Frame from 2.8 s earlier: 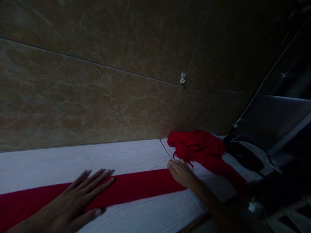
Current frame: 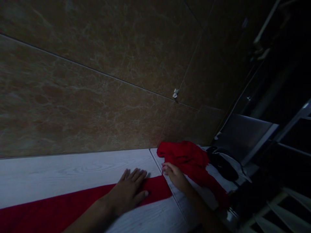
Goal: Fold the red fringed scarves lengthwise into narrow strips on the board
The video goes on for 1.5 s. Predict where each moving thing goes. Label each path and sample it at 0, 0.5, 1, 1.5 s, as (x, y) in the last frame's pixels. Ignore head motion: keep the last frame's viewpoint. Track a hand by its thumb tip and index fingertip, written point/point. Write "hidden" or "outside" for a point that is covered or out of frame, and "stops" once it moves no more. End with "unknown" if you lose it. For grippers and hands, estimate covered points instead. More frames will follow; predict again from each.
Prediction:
red fringed scarf: (44, 215) (63, 209) (53, 214) (48, 216)
left hand: (150, 191)/(149, 173) (164, 203)/(159, 177) (161, 204)/(157, 176) (163, 203)/(155, 173)
right hand: (163, 169)/(158, 166) (155, 175)/(159, 178) (154, 189)/(164, 183) (156, 189)/(161, 178)

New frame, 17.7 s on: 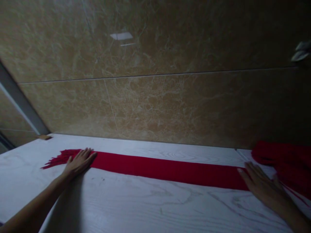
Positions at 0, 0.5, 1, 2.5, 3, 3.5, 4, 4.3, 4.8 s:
red fringed scarf: (153, 168) (146, 166) (147, 167) (150, 164) (148, 163) stops
right hand: (256, 180)/(238, 173) (255, 167)/(261, 177) (252, 170)/(259, 181) (155, 203)/(156, 196) (194, 159)/(192, 156) (191, 154)/(192, 151) (192, 150)/(193, 157) (194, 153)/(193, 151) (191, 147)/(189, 139)

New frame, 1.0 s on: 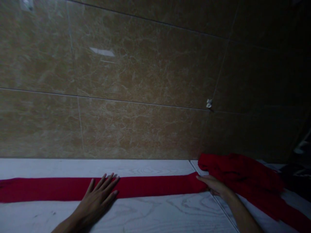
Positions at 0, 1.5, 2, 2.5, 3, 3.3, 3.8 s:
red fringed scarf: (114, 187) (117, 182) (116, 182) stops
left hand: (115, 192)/(118, 177) (120, 189)/(126, 179) unknown
right hand: (195, 176)/(199, 183) (118, 221)/(120, 214) (158, 172)/(157, 169) (156, 168)/(158, 165) (157, 164)/(158, 171) (158, 167)/(158, 165) (156, 162)/(156, 155)

